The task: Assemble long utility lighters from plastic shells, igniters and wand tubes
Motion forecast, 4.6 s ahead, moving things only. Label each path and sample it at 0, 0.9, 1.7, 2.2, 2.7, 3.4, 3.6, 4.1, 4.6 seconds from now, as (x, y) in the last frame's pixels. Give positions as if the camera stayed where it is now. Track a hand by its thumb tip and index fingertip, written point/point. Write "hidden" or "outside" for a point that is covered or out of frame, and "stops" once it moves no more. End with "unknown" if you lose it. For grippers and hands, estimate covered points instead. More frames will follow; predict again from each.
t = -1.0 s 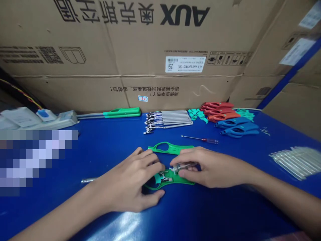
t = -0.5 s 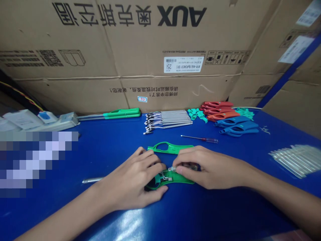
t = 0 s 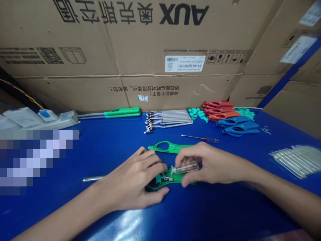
clear lighter fuel tank: (186, 168) (182, 168) (180, 167) (180, 169) (179, 170) (178, 170) (178, 170) (178, 170) (175, 172)
left hand: (165, 188)/(166, 174) (166, 185)/(168, 174) (164, 171)/(167, 176) (163, 170)/(165, 176) (164, 170)/(165, 178) (164, 171)/(164, 178) (163, 170)/(164, 177) (164, 180)/(164, 173) (163, 182)/(162, 175)
right hand: (180, 186)/(180, 173) (177, 175)/(176, 171) (175, 174)/(175, 171) (175, 175)/(174, 175) (174, 175)/(173, 175) (171, 176)/(171, 174) (171, 176)/(170, 173) (177, 174)/(172, 173) (177, 175)/(173, 177)

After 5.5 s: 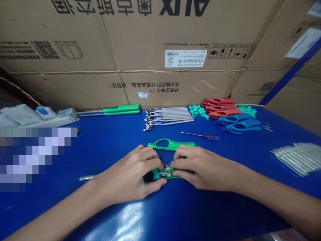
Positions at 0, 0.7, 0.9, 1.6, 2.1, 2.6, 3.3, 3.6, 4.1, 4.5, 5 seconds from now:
green lighter body with metal wand: (162, 174) (165, 174) (165, 174) (164, 173) (164, 173) (165, 167) stops
clear lighter fuel tank: (174, 169) (174, 168) (174, 168) (175, 167) (175, 166) (176, 162) stops
left hand: (165, 178)/(163, 175) (164, 180)/(168, 179) (165, 180)/(168, 178) (165, 179)/(168, 178) (165, 180)/(167, 179) (166, 174)/(167, 171) stops
right hand: (174, 173)/(173, 175) (177, 171)/(172, 175) (177, 171)/(174, 176) (179, 165)/(172, 168) (182, 165)/(179, 170) (184, 163)/(181, 168) (184, 165)/(181, 169) (184, 164)/(181, 170) (184, 163)/(184, 172) (183, 166)/(179, 169) (184, 167)/(178, 165)

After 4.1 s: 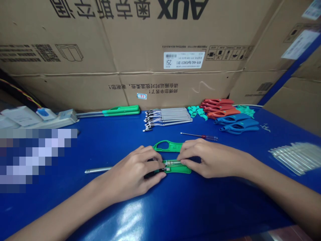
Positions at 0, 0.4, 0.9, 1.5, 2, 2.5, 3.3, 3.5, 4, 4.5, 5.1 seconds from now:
green lighter body with metal wand: (165, 167) (165, 167) (165, 167) (165, 167) (164, 166) (162, 167) (165, 158) stops
clear lighter fuel tank: (175, 163) (175, 163) (176, 162) (174, 162) (175, 162) (176, 162) (181, 153) stops
green plastic shell cover: (173, 147) (173, 147) (173, 147) (173, 147) (173, 147) (173, 147) (181, 135) (182, 135) (178, 136) (176, 140) (175, 143)
left hand: (165, 173)/(168, 171) (165, 173)/(168, 172) (165, 174)/(168, 171) (165, 174)/(168, 171) (164, 174)/(167, 171) (154, 180)/(158, 163) (151, 163)/(153, 157) (146, 157)/(150, 159) (151, 162)/(157, 157) (150, 160)/(156, 157) (152, 162)/(156, 160)
right hand: (183, 163)/(183, 171) (182, 166)/(178, 169) (183, 167)/(177, 165) (182, 167)/(184, 171) (180, 167)/(178, 166) (185, 153)/(181, 151) (190, 139)/(181, 132) (185, 142)/(183, 132) (183, 140)/(177, 132) (182, 144)/(174, 136) (182, 145)/(174, 139)

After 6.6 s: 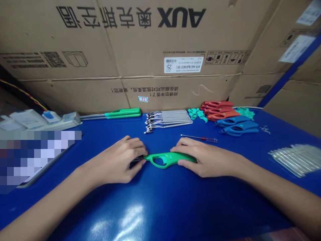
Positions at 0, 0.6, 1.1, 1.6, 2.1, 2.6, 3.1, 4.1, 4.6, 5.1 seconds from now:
green lighter body with metal wand: (166, 161) (166, 162) (165, 162) (162, 150) (161, 150) (162, 155) (162, 161) (169, 156) (164, 154) (162, 157)
green plastic shell cover: (172, 158) (171, 158) (171, 158) (167, 147) (167, 147) (167, 153) (167, 160) (178, 158) (170, 157) (168, 160)
left hand: (145, 160)/(147, 161) (145, 160)/(147, 164) (148, 160)/(147, 163) (141, 148)/(142, 152) (148, 151)/(149, 146) (153, 155)/(150, 159) (158, 161)/(155, 163) (144, 146)/(152, 147) (152, 152)/(164, 147) (155, 152)/(161, 152)
right hand: (179, 163)/(169, 154) (178, 164)/(170, 155) (179, 164)/(170, 154) (182, 153)/(183, 151) (181, 152)/(181, 152) (173, 160)/(172, 152) (171, 165)/(174, 164) (180, 162)/(162, 153) (168, 171)/(158, 152) (168, 174)/(162, 164)

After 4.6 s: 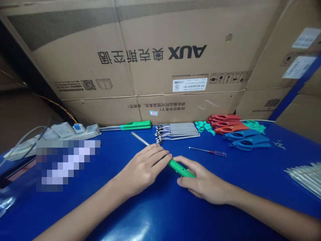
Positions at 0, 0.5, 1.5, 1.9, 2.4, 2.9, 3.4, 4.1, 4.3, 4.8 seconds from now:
green lighter body with metal wand: (174, 165) (172, 167) (172, 162) (175, 169) (182, 170) stops
green plastic shell cover: (179, 169) (177, 171) (179, 163) (181, 167) (189, 170) (191, 170) (191, 170) (191, 171) (190, 171) (189, 169)
small teal plastic collar: hidden hidden hidden hidden (211, 132) (213, 133) (208, 131) (187, 155) (183, 160) (176, 172)
left hand: (163, 162)/(174, 158) (167, 162)/(171, 163) (165, 161)/(170, 162) (167, 164)/(169, 163) (164, 169)/(171, 166) (166, 172)/(171, 168) (165, 172)/(170, 167) (166, 168)/(171, 161) (168, 170)/(172, 161) (174, 177)/(179, 171)
right hand: (178, 182)/(167, 163) (178, 185)/(171, 175) (181, 170)/(172, 161) (183, 162)/(180, 165) (209, 131)/(206, 130) (217, 134)/(211, 131) (209, 132)/(205, 133) (191, 155)/(186, 154) (185, 161)/(179, 157) (178, 170)/(174, 158)

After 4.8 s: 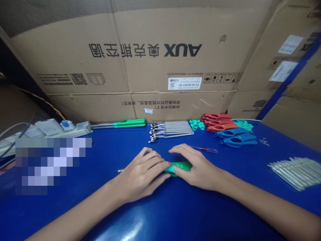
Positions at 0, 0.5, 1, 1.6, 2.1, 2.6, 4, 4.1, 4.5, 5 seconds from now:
green lighter body with metal wand: (177, 168) (176, 167) (175, 163) (188, 149) (186, 153) (185, 156) (186, 170) stops
green plastic shell cover: (183, 165) (181, 166) (185, 161) (194, 151) (192, 156) (191, 159) (196, 175) stops
small teal plastic collar: (170, 169) (149, 151) (148, 146) (138, 138) (141, 143) (145, 150) (154, 164) (154, 165) (156, 165) (161, 167)
left hand: (168, 174)/(173, 168) (150, 153)/(150, 152) (148, 149)/(149, 148) (137, 138)/(140, 136) (143, 144)/(143, 142) (147, 149)/(148, 148) (157, 165)/(158, 166) (157, 165)/(158, 166) (156, 164)/(162, 163) (161, 167)/(166, 164)
right hand: (172, 167)/(168, 155) (169, 168)/(165, 157) (168, 168)/(170, 166) (184, 148)/(181, 149) (182, 152)/(181, 157) (182, 155)/(183, 161) (177, 171)/(175, 173) (176, 171)/(170, 167) (175, 170)/(177, 167) (174, 172)/(181, 168)

